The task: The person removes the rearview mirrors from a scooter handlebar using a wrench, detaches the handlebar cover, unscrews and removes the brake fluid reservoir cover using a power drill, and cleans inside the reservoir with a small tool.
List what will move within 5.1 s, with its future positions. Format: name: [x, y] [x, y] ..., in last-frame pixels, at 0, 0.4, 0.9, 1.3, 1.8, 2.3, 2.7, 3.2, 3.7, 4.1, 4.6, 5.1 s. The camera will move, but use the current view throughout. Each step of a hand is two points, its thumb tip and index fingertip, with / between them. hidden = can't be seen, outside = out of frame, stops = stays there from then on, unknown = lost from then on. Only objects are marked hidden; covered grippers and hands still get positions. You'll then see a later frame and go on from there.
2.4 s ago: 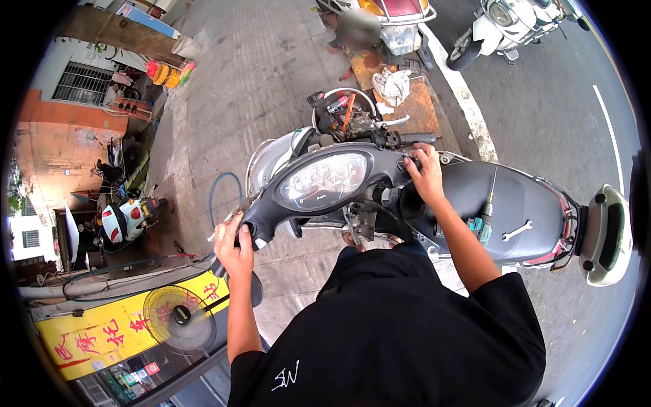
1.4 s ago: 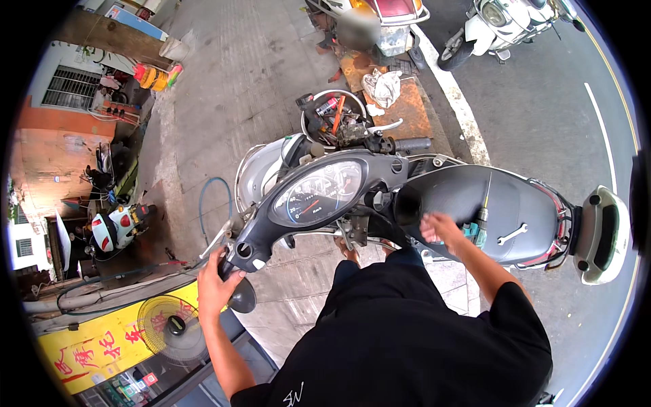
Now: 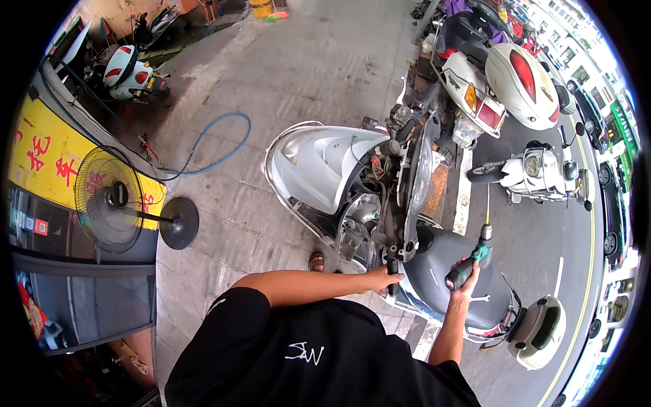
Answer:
teal cordless drill: [476, 257] [494, 204] [486, 178] [486, 166] [477, 118] [488, 128] [490, 130] [488, 124] [488, 118] [481, 138] [484, 124] [498, 112]
left hand: [404, 276]/[399, 276] [405, 288]/[396, 297] [339, 148]/[347, 158] [334, 147]/[341, 156] [374, 121]/[379, 131] [391, 127]/[399, 140] [394, 121]/[399, 121] [411, 136]/[411, 130] [386, 115]/[391, 122] [408, 112]/[403, 123] stops
right hand: [477, 261]/[468, 259] [479, 206]/[482, 202] [457, 172]/[468, 177] [456, 157]/[468, 166] [458, 117]/[468, 102] [466, 123]/[468, 106] [468, 122]/[477, 114] [462, 116]/[473, 110] [457, 106]/[474, 115] [456, 129]/[465, 115] [453, 114]/[463, 108] [462, 107]/[474, 113]

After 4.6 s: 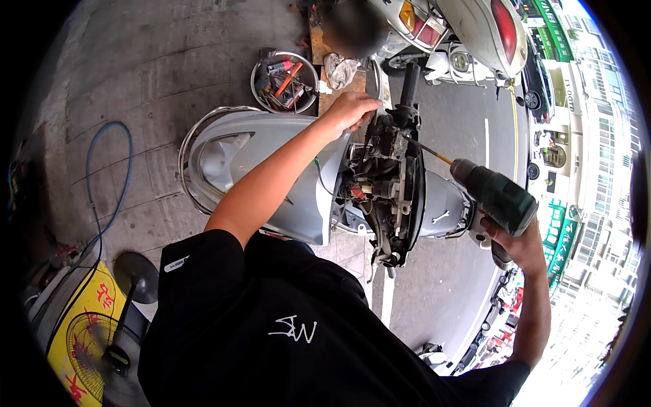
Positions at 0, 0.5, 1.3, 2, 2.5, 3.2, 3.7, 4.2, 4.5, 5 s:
teal cordless drill: [498, 198] [507, 167] [503, 166] [500, 175] [494, 122] [493, 110] [489, 104] [484, 95] [479, 89] [478, 84]
left hand: [375, 101]/[369, 112] [368, 102]/[363, 112] [393, 133]/[396, 126] [390, 129]/[387, 121] [369, 151]/[378, 114] [367, 157]/[381, 115] [370, 161]/[377, 120] stops
right hand: [484, 219]/[488, 192] [488, 193]/[488, 172] [492, 194]/[491, 176] [490, 198]/[491, 171] [494, 141]/[482, 129] [494, 131]/[485, 118] [493, 130]/[481, 102] [486, 114]/[476, 110] [482, 112]/[473, 100] [483, 109]/[471, 93]

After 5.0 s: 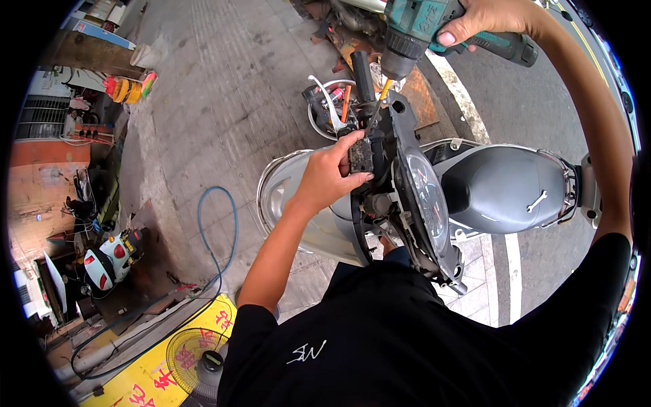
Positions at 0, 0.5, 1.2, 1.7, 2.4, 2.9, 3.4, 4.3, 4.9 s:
teal cordless drill: [422, 18] [427, 26] [514, 185] [505, 207] [504, 202] [498, 203] stops
brake fluid reservoir cover: [360, 156] [355, 156] [304, 173] [292, 187] [273, 198] [266, 220] [283, 279] [152, 239] [138, 196]
left hand: [368, 180]/[362, 135] [362, 183]/[351, 138] [317, 190]/[302, 157] [309, 201]/[293, 167] [287, 216]/[290, 174] [247, 224]/[292, 191] [264, 271]/[296, 249] [159, 242]/[162, 229] [140, 199]/[143, 191]
right hand: [444, 46]/[431, 36] [450, 49]/[424, 30] [517, 187]/[509, 192] [507, 203]/[501, 204] [496, 211]/[495, 214] [488, 228]/[488, 223] [467, 297]/[467, 291] [354, 221]/[366, 216] [368, 215]/[372, 227]

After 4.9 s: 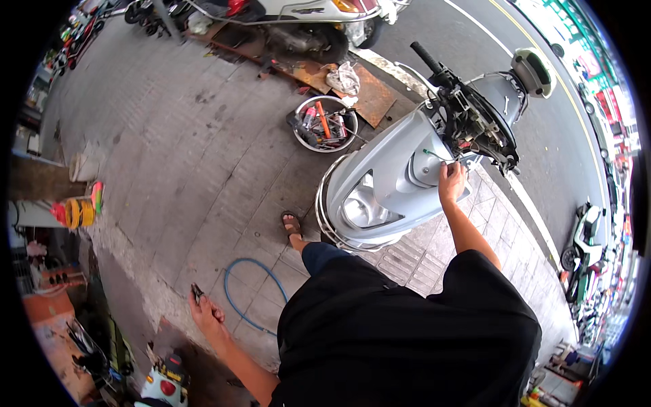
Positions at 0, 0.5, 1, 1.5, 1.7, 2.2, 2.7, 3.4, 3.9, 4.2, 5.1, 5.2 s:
brake fluid reservoir cover: [196, 293] [187, 143] [264, 64] [311, 63] [317, 70] [316, 71] [312, 72] [360, 108] [357, 121] [365, 133] [387, 170] [385, 170]
left hand: [201, 296]/[192, 288] [191, 144]/[186, 139] [268, 65]/[265, 65] [312, 65]/[313, 61] [320, 72]/[322, 70] [318, 74]/[321, 71] [314, 79]/[319, 69] [354, 123]/[371, 100] [345, 132]/[369, 111] [353, 116]/[366, 112] [403, 86]/[436, 71] [402, 84]/[436, 71]
right hand: [443, 163]/[449, 170] [439, 175]/[450, 184] [436, 187]/[444, 203] [434, 198]/[442, 208] [434, 202]/[442, 212] [435, 198]/[443, 206] [429, 180]/[435, 194] [361, 126]/[357, 133] [355, 132]/[353, 141] [363, 144]/[361, 154] [382, 174]/[375, 178] [379, 174]/[372, 178]

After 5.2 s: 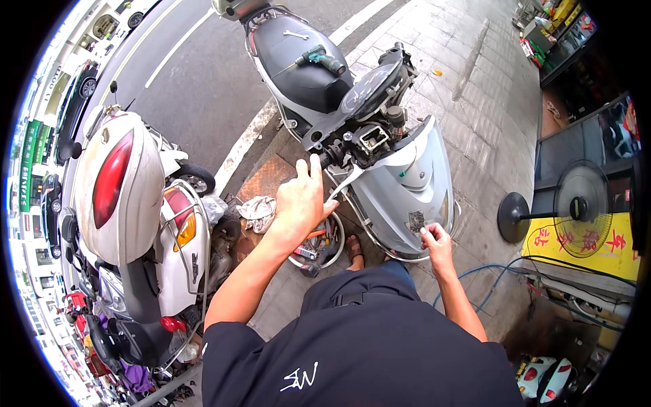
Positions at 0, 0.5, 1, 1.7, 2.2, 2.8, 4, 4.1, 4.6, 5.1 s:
brake fluid reservoir cover: [416, 220] [411, 209] [412, 207] [439, 245] [499, 258] [520, 210] [517, 268] [516, 277] [518, 287] [534, 209]
left hand: [334, 205]/[310, 156] [320, 184]/[313, 156] [324, 181]/[313, 154] [357, 204]/[355, 194] [494, 252]/[493, 249] [491, 195]/[495, 201] [513, 282]/[507, 279] [514, 286]/[507, 283] [516, 293]/[511, 291] [528, 212]/[525, 209]
right hand: [422, 229]/[423, 234] [418, 216]/[420, 222] [418, 216]/[421, 221] [448, 255]/[456, 250] [503, 270]/[512, 268] [526, 217]/[528, 216] [524, 265]/[526, 264] [523, 273]/[525, 270] [524, 283]/[526, 278] [542, 220]/[545, 215]

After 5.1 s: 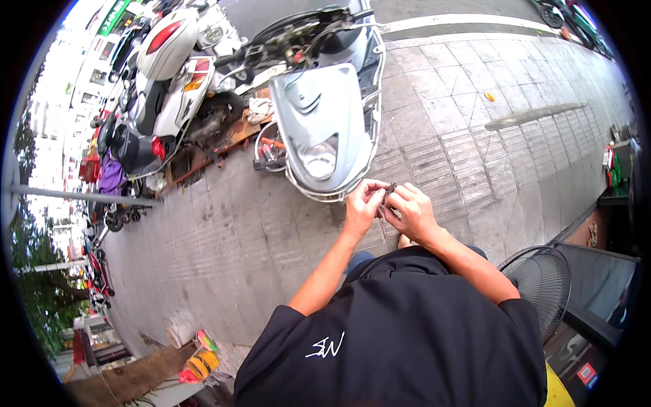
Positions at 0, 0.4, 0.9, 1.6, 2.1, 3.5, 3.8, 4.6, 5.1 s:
brake fluid reservoir cover: [389, 191] [423, 139] [429, 77] [426, 56] [430, 40] [479, 48] [480, 46] [462, 49] [451, 51]
left hand: [382, 191]/[384, 186] [411, 129]/[423, 134] [419, 72]/[423, 73] [418, 55]/[417, 52] [421, 45]/[423, 48] [368, 74]/[372, 77] [368, 74]/[373, 79] [398, 79]/[400, 85] [243, 65]/[240, 66]
right hand: [388, 209]/[394, 205] [425, 153]/[432, 150] [426, 79]/[434, 72] [426, 61]/[426, 56] [431, 43]/[430, 40] [478, 48]/[481, 49] [478, 46]/[481, 48] [487, 86]/[487, 84] [440, 50]/[440, 49]

